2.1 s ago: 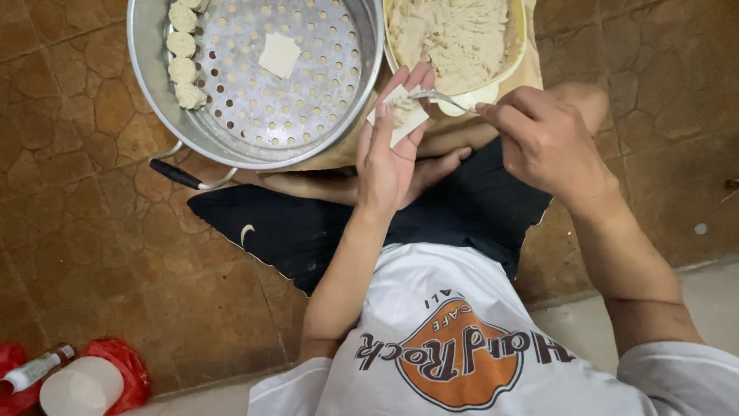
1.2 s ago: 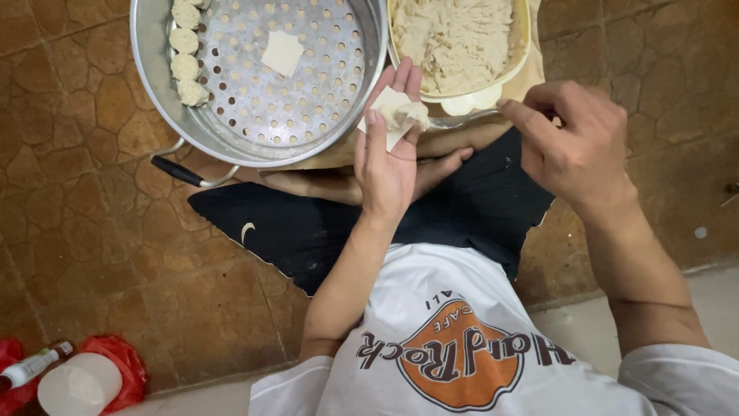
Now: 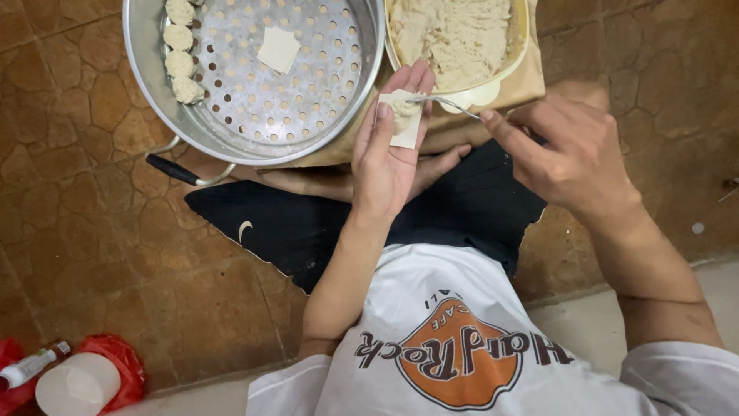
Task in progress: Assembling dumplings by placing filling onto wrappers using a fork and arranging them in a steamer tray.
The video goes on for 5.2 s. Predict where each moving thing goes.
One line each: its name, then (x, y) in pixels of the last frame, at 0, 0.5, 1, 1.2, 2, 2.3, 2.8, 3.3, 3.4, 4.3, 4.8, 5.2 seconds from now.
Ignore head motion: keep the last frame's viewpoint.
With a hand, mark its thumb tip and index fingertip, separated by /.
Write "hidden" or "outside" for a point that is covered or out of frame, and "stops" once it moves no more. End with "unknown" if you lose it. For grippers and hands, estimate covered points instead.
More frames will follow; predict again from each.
metal fork: (460, 109) (463, 111) (476, 114) (477, 116) (486, 111) (487, 115) (493, 118) (486, 115) (486, 117) (488, 119) stops
square dumpling wrapper with filling: (400, 119) (395, 122) (405, 119) (406, 120) (411, 124) (409, 125) (419, 125) (417, 123) (416, 125) (418, 120) (412, 123) (417, 128)
left hand: (389, 108)/(409, 68) (390, 116)/(401, 71) (402, 114)/(424, 77) (402, 114)/(427, 83) (402, 117)/(431, 85) (407, 118)/(427, 90) (411, 120)/(429, 81) (397, 122)/(431, 84) (401, 115)/(433, 85) (391, 113)/(434, 85) (401, 117)/(427, 88) (410, 124)/(433, 90)
right hand: (511, 124)/(484, 111) (513, 117)/(480, 108) (535, 99)/(503, 96) (526, 103)/(505, 102) (543, 95)/(512, 93) (538, 102)/(508, 99) (548, 99)/(513, 104) (547, 111)/(517, 116) (540, 112)/(515, 115) (541, 118)/(511, 115) (544, 118)/(519, 110) (538, 105)/(532, 113)

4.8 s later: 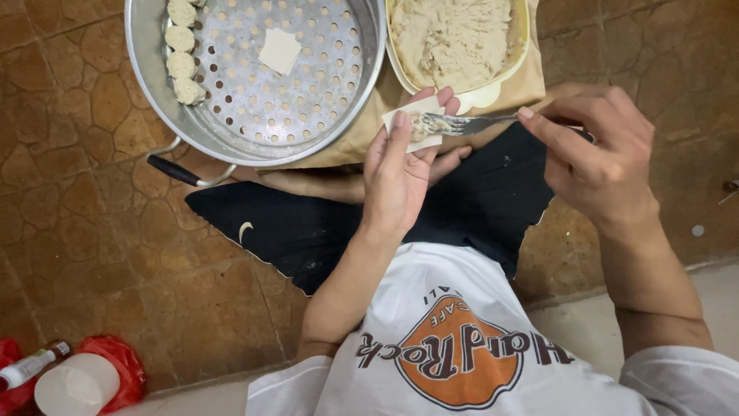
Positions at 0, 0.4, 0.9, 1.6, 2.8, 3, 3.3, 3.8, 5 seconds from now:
metal fork: (494, 119) (494, 122) (493, 115) (506, 113) (561, 56) (565, 57) (569, 57) (575, 58) (519, 56)
square dumpling wrapper with filling: (415, 124) (420, 129) (416, 120) (398, 118) (410, 97) (411, 92) (410, 91) (409, 92) (413, 96)
left hand: (404, 118)/(430, 89) (413, 125)/(436, 91) (410, 122)/(438, 94) (393, 115)/(415, 89) (403, 87)/(429, 67) (399, 81)/(425, 63) (398, 80)/(425, 61) (396, 81)/(421, 59) (404, 87)/(426, 59)
right hand: (547, 119)/(523, 112) (541, 107)/(535, 115) (535, 107)/(532, 118) (565, 100)/(552, 108) (579, 60)/(586, 54) (588, 61)/(594, 57) (595, 64)/(601, 58) (608, 63)/(614, 69) (569, 50)/(569, 56)

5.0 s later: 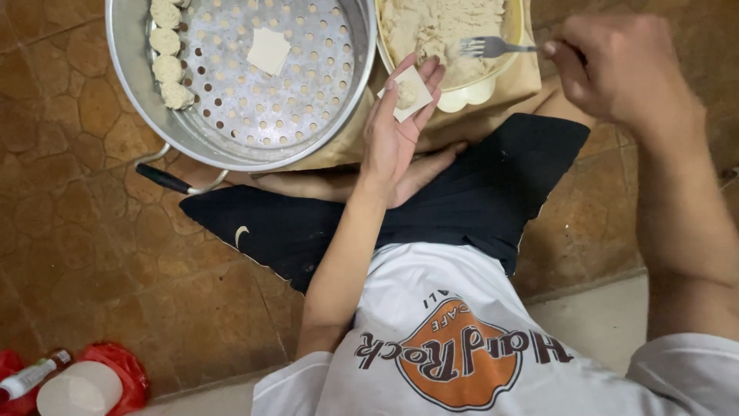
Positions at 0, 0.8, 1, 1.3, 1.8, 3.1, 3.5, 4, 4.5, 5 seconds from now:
metal fork: (513, 49) (468, 93) (469, 97) (481, 72) (471, 120) (475, 130) (476, 108) (483, 111) (490, 125) (484, 101)
square dumpling wrapper with filling: (406, 94) (404, 105) (403, 107) (395, 107) (392, 111) (398, 122) (404, 118) (401, 119) (401, 123) (417, 127)
left hand: (396, 85)/(418, 56) (388, 97)/(412, 60) (382, 95)/(411, 61) (384, 98)/(409, 66) (385, 105)/(404, 66) (382, 113)/(409, 71) (386, 112)/(412, 72) (381, 108)/(408, 72) (393, 113)/(411, 76) (407, 122)/(429, 81)
right hand: (563, 40)/(563, 47) (526, 98)/(491, 83) (522, 96)/(488, 83) (541, 95)/(510, 76) (531, 129)/(485, 106) (533, 132)/(488, 117) (538, 115)/(493, 98) (544, 117)/(502, 98) (543, 125)/(510, 112) (560, 118)/(512, 99)

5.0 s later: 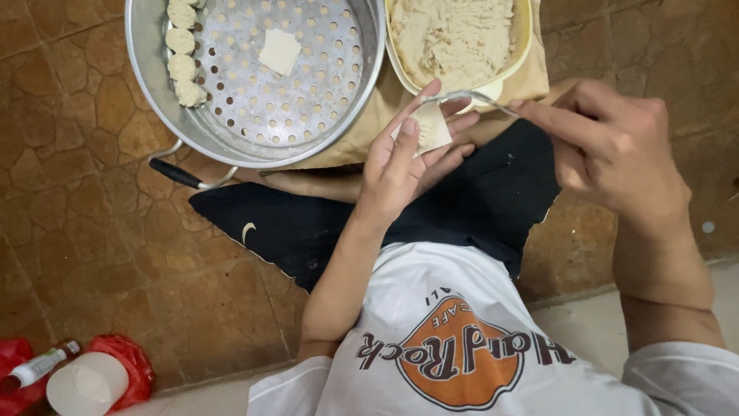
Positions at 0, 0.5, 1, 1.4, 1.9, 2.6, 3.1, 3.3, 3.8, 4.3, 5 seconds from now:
metal fork: (492, 104) (482, 117) (496, 122) (500, 128) (494, 139) (490, 135) (488, 135) (488, 137) (476, 136) (465, 135) (462, 135)
square dumpling wrapper with filling: (425, 128) (423, 129) (420, 130) (417, 129) (424, 124) (413, 120) (411, 125) (413, 127) (403, 127) stops
left hand: (415, 123)/(437, 83) (410, 122)/(432, 82) (406, 121)/(432, 85) (399, 121)/(429, 81) (406, 126)/(430, 87) (400, 121)/(415, 80) (400, 136)/(423, 81) (400, 117)/(431, 88) (389, 115)/(414, 79) stops
right hand: (568, 122)/(520, 103) (548, 130)/(505, 119) (563, 129)/(518, 117) (559, 127)/(518, 112) (551, 143)/(514, 125) (552, 143)/(508, 123) (546, 143)/(502, 125) (542, 142)/(503, 125) (535, 143)/(490, 123) (525, 144)/(481, 121) (522, 136)/(481, 120)

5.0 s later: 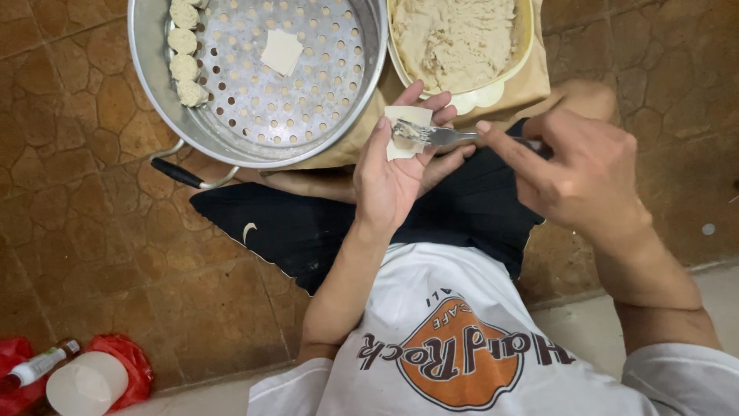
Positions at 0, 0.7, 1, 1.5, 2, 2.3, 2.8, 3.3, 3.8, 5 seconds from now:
metal fork: (464, 136) (481, 142) (484, 140) (481, 144) (478, 148) (468, 155) (464, 158) (472, 149) (476, 147) (469, 147)
left hand: (387, 120)/(420, 84) (382, 118)/(407, 79) (386, 120)/(409, 78) (384, 120)/(405, 77) (380, 118)/(397, 75) (381, 120)/(395, 77) (383, 124)/(392, 77) (392, 120)/(406, 77) (389, 132)/(409, 89) (376, 120)/(409, 101)
right hand: (524, 138)/(484, 122) (536, 151)/(500, 133) (544, 148)/(503, 129) (542, 154)/(499, 133) (532, 169)/(494, 141) (524, 172)/(484, 146) (518, 178)/(479, 154) (527, 159)/(488, 139) (530, 160)/(490, 138) (519, 157)/(484, 136)

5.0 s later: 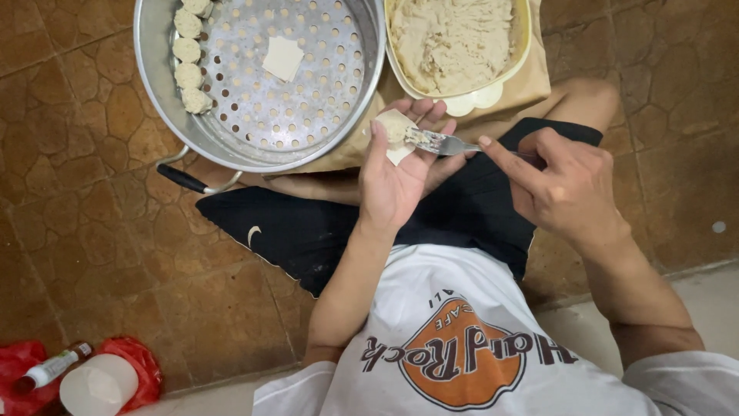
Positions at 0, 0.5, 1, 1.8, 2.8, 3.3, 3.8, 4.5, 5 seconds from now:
metal fork: (468, 147) (501, 90) (476, 69) (483, 66) (495, 61) (473, 111) (465, 111) (482, 116) (471, 141)
square dumpling wrapper with filling: (395, 135) (391, 131) (395, 117) (396, 117) (397, 119) (402, 123) (396, 126) (383, 133) (391, 140)
left hand: (374, 122)/(407, 102) (368, 116)/(396, 89) (379, 103)/(404, 77) (383, 102)/(406, 80) (383, 105)/(407, 78) (386, 112)/(413, 76) (381, 115)/(409, 79) (380, 123)/(394, 86) (396, 125)/(408, 84)
right hand: (519, 156)/(482, 136) (559, 121)/(533, 99) (505, 83)/(514, 86) (505, 67)/(512, 72) (517, 66)/(516, 78) (494, 111)/(502, 120) (502, 100)/(520, 119) (522, 125)/(510, 107) (508, 128)/(496, 123)

